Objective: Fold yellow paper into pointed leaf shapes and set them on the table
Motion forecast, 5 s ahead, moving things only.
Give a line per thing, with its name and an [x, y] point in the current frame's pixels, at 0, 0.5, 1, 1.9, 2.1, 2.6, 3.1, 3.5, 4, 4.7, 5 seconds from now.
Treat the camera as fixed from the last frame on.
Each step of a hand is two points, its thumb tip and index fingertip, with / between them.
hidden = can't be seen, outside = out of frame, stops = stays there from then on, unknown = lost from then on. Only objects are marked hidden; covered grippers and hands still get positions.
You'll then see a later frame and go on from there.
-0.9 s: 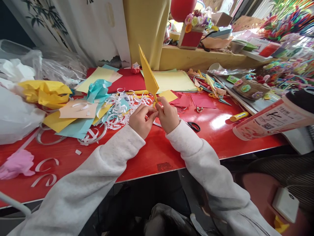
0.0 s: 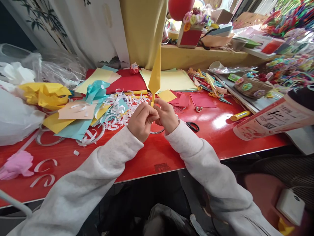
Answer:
folded yellow paper leaf: [155, 79] [160, 84] [152, 81] [165, 78] [162, 78] [159, 82] [162, 80] [156, 81] [158, 82] [162, 84] [161, 84]
left hand: [155, 115]/[157, 119] [153, 103]/[155, 104] [146, 105]/[148, 103] [143, 109]/[148, 99] [144, 110]/[151, 100] [146, 113]/[154, 103] [139, 110]/[152, 102] [141, 104]/[144, 100] [145, 103]/[145, 106] [146, 112]/[153, 104] [150, 113]/[151, 108]
right hand: [151, 103]/[150, 105] [155, 103]/[153, 105] [151, 106]/[149, 106] [156, 102]/[150, 102] [156, 104]/[150, 104] [156, 105]/[151, 106] [156, 104]/[152, 105] [155, 107]/[150, 108] [155, 106]/[150, 106] [159, 100]/[158, 106] [158, 101]/[159, 107]

